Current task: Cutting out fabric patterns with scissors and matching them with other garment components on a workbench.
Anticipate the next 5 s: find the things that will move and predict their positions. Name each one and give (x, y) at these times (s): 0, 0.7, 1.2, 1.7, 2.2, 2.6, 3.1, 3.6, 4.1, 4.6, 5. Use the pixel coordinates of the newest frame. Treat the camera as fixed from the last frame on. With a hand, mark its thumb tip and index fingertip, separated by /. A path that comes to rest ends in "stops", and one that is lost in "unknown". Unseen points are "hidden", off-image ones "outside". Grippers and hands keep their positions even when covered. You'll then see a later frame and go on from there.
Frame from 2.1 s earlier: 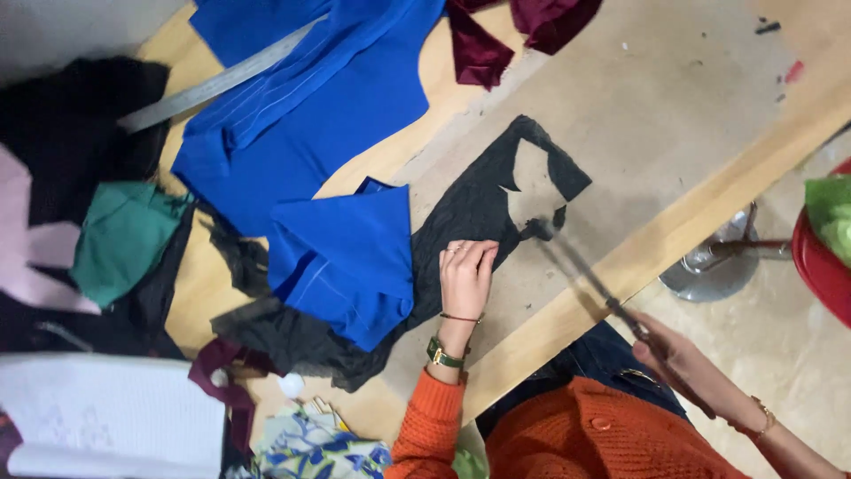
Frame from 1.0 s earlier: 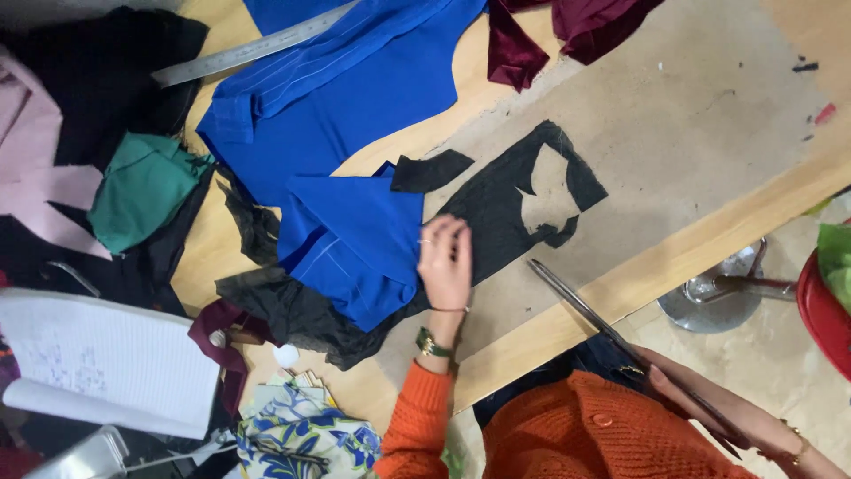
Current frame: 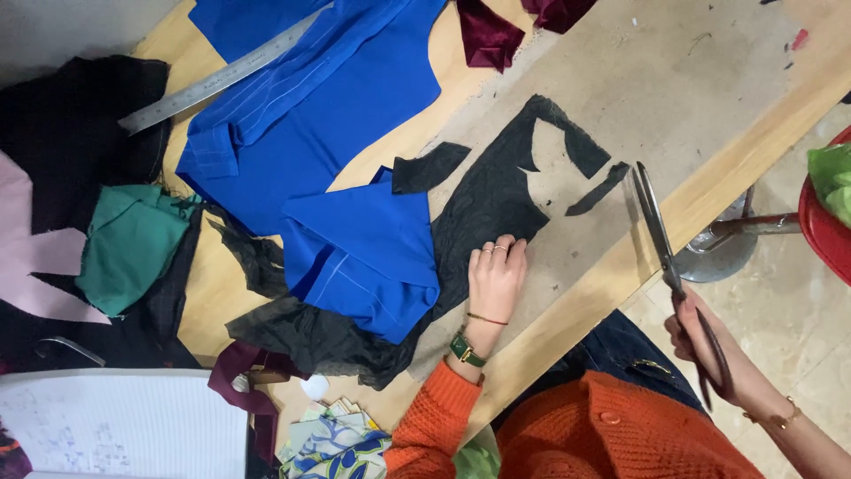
large tailor's scissors: (673, 279) (610, 307) (593, 292) (579, 294) (562, 299) (544, 294) (531, 288) (520, 281) (516, 271) (513, 264) (528, 273)
large black fabric piece: (455, 253) (455, 253) (451, 254) (445, 255) (443, 251) (443, 246) (440, 246) (442, 240) (445, 236) stops
left hand: (519, 247)/(522, 242) (518, 251)/(519, 248) (516, 251)/(518, 261) (514, 251)/(516, 253) (501, 249)/(504, 250) (496, 249)/(499, 249) (495, 247)/(498, 247) (494, 246)/(497, 247) (498, 244)/(500, 244) stops
right hand: (678, 297)/(665, 302) (640, 341)/(611, 308) (605, 324)/(590, 286) (591, 324)/(569, 299) (566, 317)/(536, 306) (545, 311)/(517, 306) (528, 303)/(505, 301) (517, 298)/(494, 296) (510, 287)/(491, 290) (507, 279)/(498, 301) (537, 289)/(510, 308)

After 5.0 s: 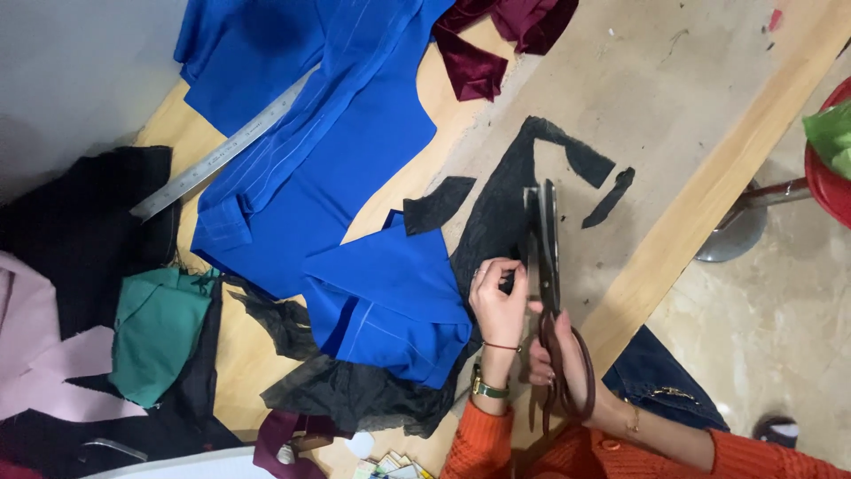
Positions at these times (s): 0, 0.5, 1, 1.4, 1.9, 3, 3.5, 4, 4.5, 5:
large tailor's scissors: (549, 293) (673, 223) (681, 146) (671, 98) (678, 94) (687, 92) stops
large black fabric piece: (464, 269) (471, 290) stops
small black fabric cutout: (437, 206) (437, 206) (437, 206) (441, 203) (525, 152) outside hidden hidden hidden hidden
second small black fabric cutout: hidden (534, 250) (528, 225) (423, 210) (535, 151) outside hidden hidden hidden hidden
left hand: (517, 270)/(520, 269) (521, 264)/(514, 254) (528, 219)/(523, 215) (421, 213)/(421, 210) (542, 144)/(532, 133) (649, 188)/(639, 179) (655, 176)/(651, 169) (638, 183)/(634, 174) (635, 185)/(632, 178) (632, 188)/(631, 181)
right hand: (563, 310)/(538, 333) (667, 258)/(669, 218) (697, 182)/(702, 132) (718, 117)/(701, 72) (722, 100)/(698, 60) outside unknown

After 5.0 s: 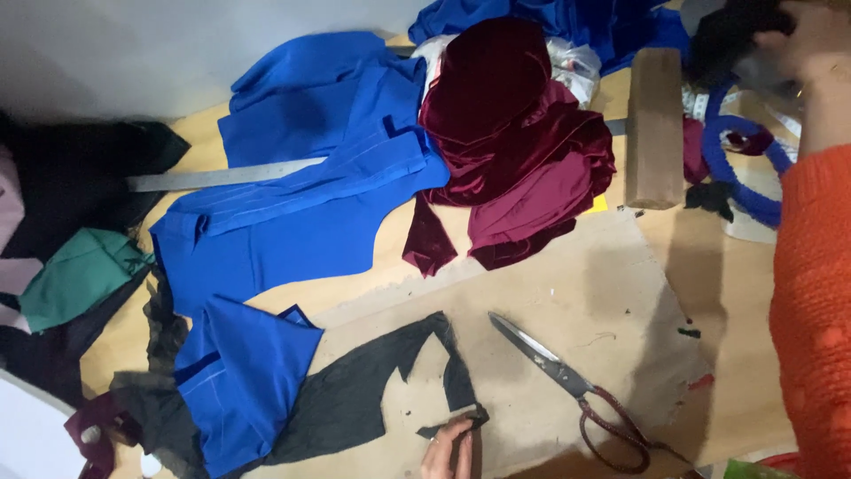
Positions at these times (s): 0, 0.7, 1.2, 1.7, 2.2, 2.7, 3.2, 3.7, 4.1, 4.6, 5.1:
large tailor's scissors: (569, 379) (569, 379) (569, 379) (569, 379) (569, 379) (569, 379) (562, 367) (617, 340) stops
small folded blue fabric piece: (247, 374) (247, 374) (247, 374) (247, 374) (252, 356) (126, 350) (116, 348) stops
narrow curved black fabric strip: hidden (716, 192) (604, 248) (487, 306) (491, 336) (485, 352) (485, 352) (485, 350) (504, 371) (499, 349) (503, 367)
left hand: (466, 432)/(472, 424) (460, 451)/(467, 436) outside/(406, 465) outside (233, 449)/(229, 439) outside (391, 442)/(396, 426) (492, 377)/(488, 373) (500, 388)/(504, 372) (481, 354)/(491, 350) (491, 366)/(501, 363)
right hand: (756, 35)/(775, 5) (718, 184)/(716, 174) (709, 192)/(708, 181) (484, 323)/(485, 316) (494, 345)/(483, 356) (546, 349)/(560, 333) (554, 373)/(575, 355) (540, 359)/(535, 332) (515, 352)/(510, 353) (563, 326)/(564, 330) (508, 359)/(489, 329)

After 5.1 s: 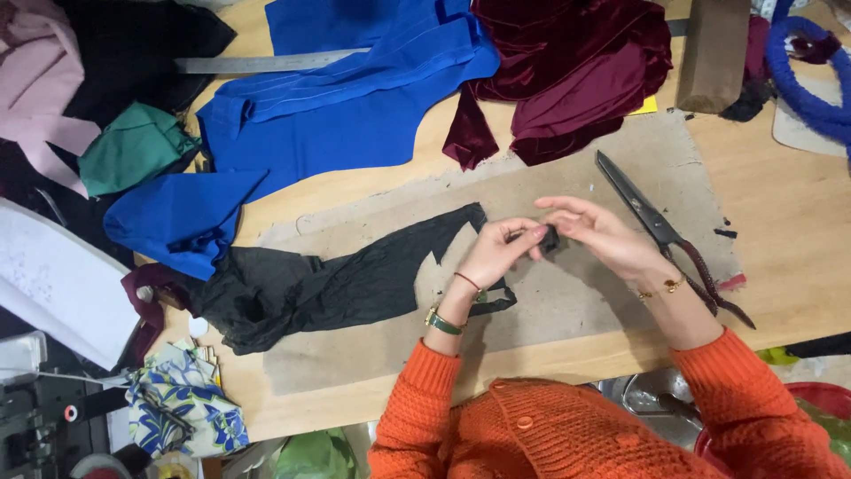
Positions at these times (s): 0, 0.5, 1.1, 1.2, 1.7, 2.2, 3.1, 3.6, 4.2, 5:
narrow curved black fabric strip: (548, 237) (545, 213) (522, 215) (538, 225) (536, 204) (544, 207) (544, 206) (563, 214) stops
left hand: (538, 230)/(547, 231) (505, 209)/(509, 200) (508, 218)/(515, 200) (525, 225)/(535, 208) (497, 205)/(502, 192) (571, 232)/(573, 213) (589, 247)/(581, 207) (587, 246)/(585, 221) (588, 261)/(574, 216) (619, 323)/(600, 261)
right hand: (557, 221)/(538, 200) (593, 218)/(588, 187) (594, 213)/(586, 191) (577, 210)/(563, 186) (572, 216)/(570, 201) (587, 214)/(590, 194) (597, 208)/(597, 203) (628, 240)/(617, 236) (620, 243)/(618, 250) (593, 233)/(593, 217)

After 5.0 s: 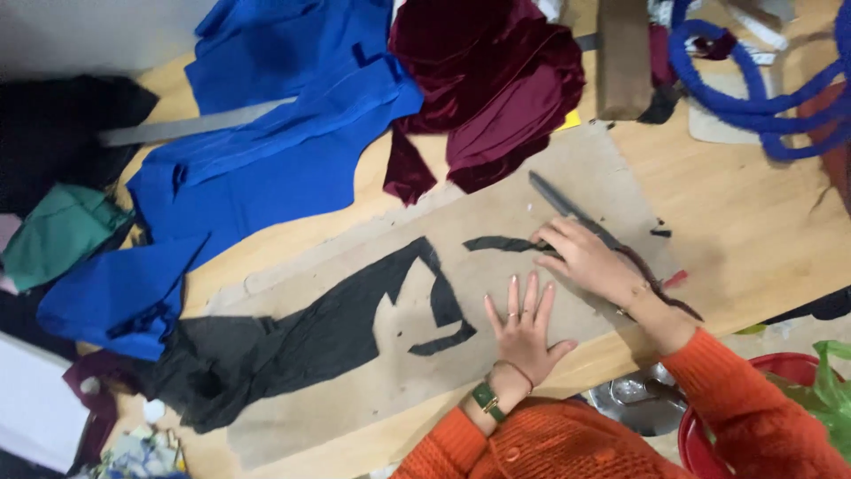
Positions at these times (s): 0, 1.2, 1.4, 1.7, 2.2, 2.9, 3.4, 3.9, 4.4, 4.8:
left hand: (579, 343)/(551, 285) (591, 353)/(570, 291) (591, 349)/(571, 290) (590, 354)/(578, 307) (365, 405)/(362, 388) (257, 389)/(227, 371) (241, 372)/(228, 371) (245, 357)/(216, 341) (281, 381)/(280, 369) (221, 410)/(229, 397)
right hand: (539, 258)/(537, 243) outside (584, 96)/(578, 57) (483, 282)/(471, 262) (415, 356)/(410, 331) (339, 325)/(333, 305) (345, 304)/(339, 283) (383, 324)/(378, 300) (383, 347)/(375, 340) (386, 353)/(386, 344)

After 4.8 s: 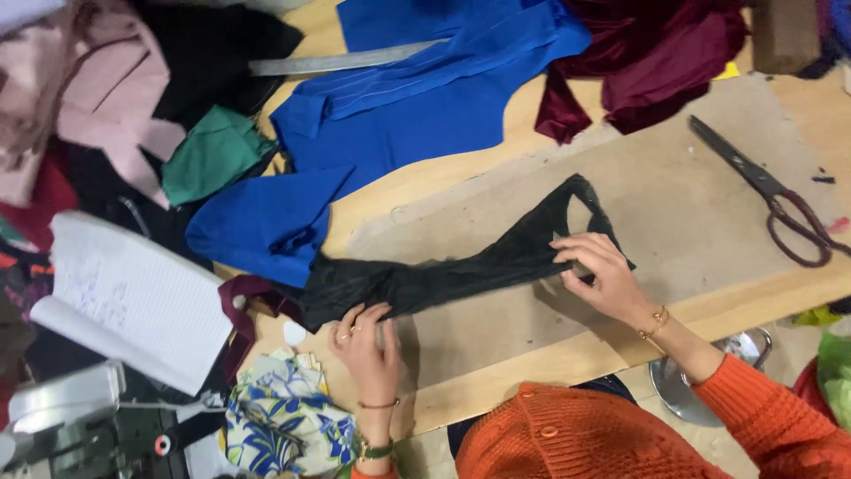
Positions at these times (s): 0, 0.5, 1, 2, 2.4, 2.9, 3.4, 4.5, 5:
large black fabric piece: (445, 281) (472, 273) (428, 120) (437, 269) (446, 272) (444, 272) (446, 273) (447, 287) (446, 286)
left hand: (385, 321)/(391, 310) (404, 283)/(407, 275) unknown
right hand: (560, 270)/(555, 263) (659, 226)/(649, 219) (674, 10)/outside (567, 260)/(563, 256) (574, 269)/(566, 245) (566, 263)/(571, 248) (559, 254)/(579, 240) (515, 255)/(510, 234) (515, 220)/(518, 205)

